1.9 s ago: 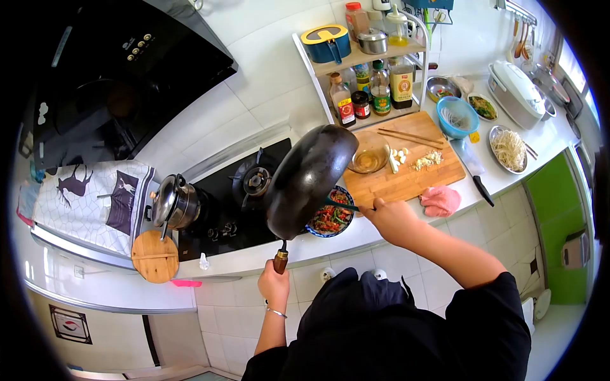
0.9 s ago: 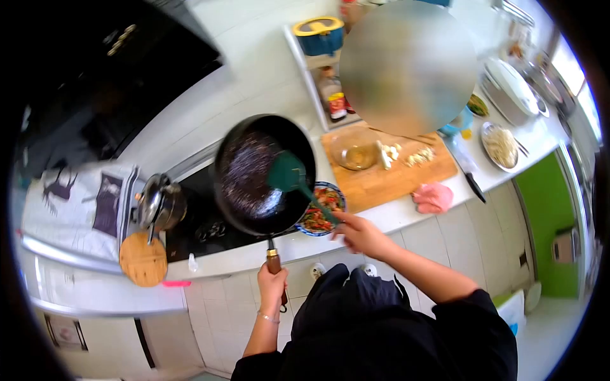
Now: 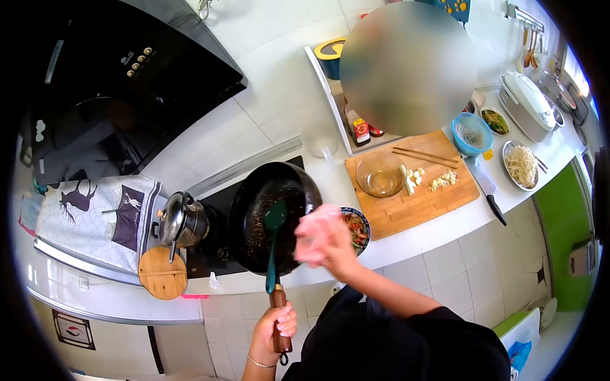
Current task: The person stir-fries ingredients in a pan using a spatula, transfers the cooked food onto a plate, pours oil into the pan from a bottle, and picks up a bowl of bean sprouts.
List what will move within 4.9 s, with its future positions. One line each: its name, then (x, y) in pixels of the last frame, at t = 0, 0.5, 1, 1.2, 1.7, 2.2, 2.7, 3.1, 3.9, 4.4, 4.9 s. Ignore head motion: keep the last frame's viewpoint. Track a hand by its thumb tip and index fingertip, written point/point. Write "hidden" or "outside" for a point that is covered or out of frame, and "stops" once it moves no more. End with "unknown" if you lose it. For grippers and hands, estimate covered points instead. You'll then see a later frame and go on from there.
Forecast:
black wok with wooden handle: (274, 218) (260, 219) (253, 208) (244, 200) (245, 191) (256, 191) stops
teal spatula: (274, 232) (256, 230) (252, 218) (243, 212) (243, 203) (254, 203) stops
pink cloth: (316, 235) (317, 239) (466, 205) (463, 204) (456, 211) stops
left hand: (283, 307)/(283, 310) (281, 310)/(276, 314) (260, 276)/(256, 283) (257, 261)/(253, 267) (258, 248)/(256, 251) (245, 251)/(250, 258) (244, 252)/(240, 250) (246, 248)/(241, 249) stops
right hand: (313, 252)/(315, 234) (318, 221)/(315, 230) (459, 207)/(468, 203) (449, 220)/(460, 209) (388, 225)/(389, 212) (359, 218)/(357, 222) (355, 228)/(354, 234) (316, 206)/(317, 213) (119, 79)/(129, 90) (288, 147)/(290, 170) (405, 243)/(394, 256)

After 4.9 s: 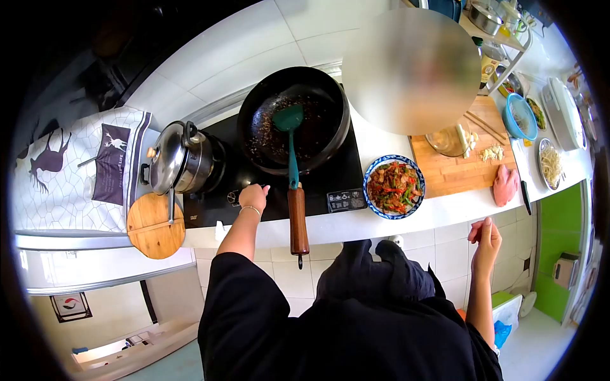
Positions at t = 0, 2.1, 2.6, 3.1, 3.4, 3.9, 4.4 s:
oil bottle with green label: hidden (470, 61) (463, 193) (254, 174) (234, 178) (230, 168) (217, 129)
green bottle cap: hidden hidden hidden (474, 132) (475, 122) (483, 117) (491, 116)
left hand: (268, 187)/(259, 195) (439, 169)/(433, 150) (463, 227)/(460, 169) (262, 229)/(226, 175) (232, 218)/(213, 175) (226, 209)/(211, 164) (212, 167)/(199, 124)
right hand: (488, 218)/(473, 228) (491, 75)/(492, 60) (556, 167)/(552, 140) (478, 160)/(481, 152) (473, 156)/(478, 137) (480, 142)/(485, 121) (489, 137)/(494, 114)

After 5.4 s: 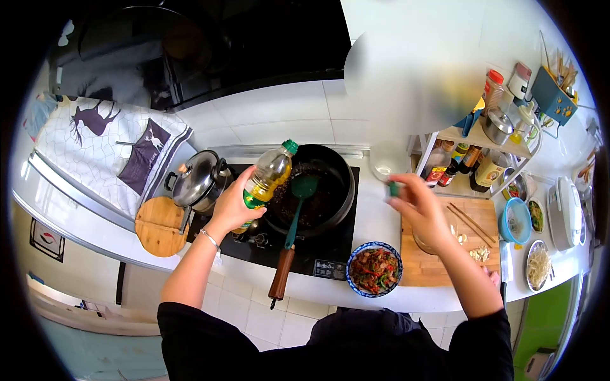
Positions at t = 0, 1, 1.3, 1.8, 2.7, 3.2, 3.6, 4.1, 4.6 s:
pink cloth: (493, 278) (493, 278) (485, 283) (496, 310) (499, 282) stops
oil bottle with green label: (266, 179) (383, 204) (432, 268) (481, 308) (471, 170) stops
green bottle cap: (394, 190) (439, 175) (474, 234) (523, 297) hidden hidden hidden hidden hidden
crumpled white tissue: (215, 257) (215, 257) (215, 257) (215, 257) (215, 257) (215, 257) (215, 257) (212, 260) (264, 249)
left hand: (264, 211)/(254, 168) (373, 238)/(380, 188) (439, 295)/(429, 250) (472, 323)/(485, 295) (484, 196)/(469, 179) (267, 293)/(265, 292) (262, 242)/(260, 231) (222, 248)/(215, 243) (257, 254)/(256, 248)
right hand: (390, 203)/(389, 181) (491, 184)/(479, 183) (484, 282)/(491, 270) (505, 307)/(514, 292) (499, 312)/(505, 304) (435, 275)/(433, 284) (374, 295)/(373, 302) (378, 291)/(378, 297) (364, 290)/(364, 298)

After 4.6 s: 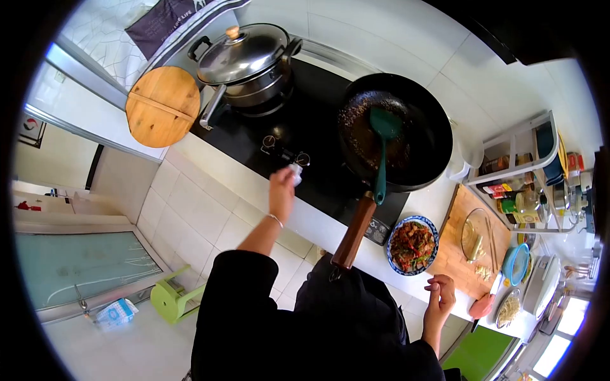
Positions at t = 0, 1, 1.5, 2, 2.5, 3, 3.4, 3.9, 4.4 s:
blue patterned bowl of stir-fry: (413, 246) (413, 246) (481, 292) (521, 340) (518, 340) (518, 320) (507, 298) stops
steel bowl of bean sprouts: (508, 308) (508, 308) (508, 308) (508, 308) (510, 311) (508, 316) (509, 305) (506, 301) (484, 302)
crumpled white tissue: (295, 173) (346, 249) (371, 260) (474, 321) (478, 321) (463, 329) (458, 328) (446, 336) (421, 330)
pair of wooden chopsticks: (517, 312) (517, 312) (517, 312) (517, 312) (517, 312) (517, 312) (517, 312) (514, 303) (571, 293)
left hand: (292, 179)/(294, 171) (360, 257)/(359, 252) (401, 266)/(401, 264) (495, 320)/(493, 318) (495, 317)/(497, 308) (491, 325)/(494, 314) (490, 322)/(490, 311) (483, 326)/(482, 315) (456, 329)/(452, 318)
right hand: (435, 282)/(429, 289) (414, 271)/(411, 267) (474, 316)/(470, 312) (509, 356)/(509, 352) (507, 355)/(507, 352) (510, 334)/(509, 331) (502, 312)/(500, 310) (511, 314)/(513, 310) (563, 296)/(562, 293)

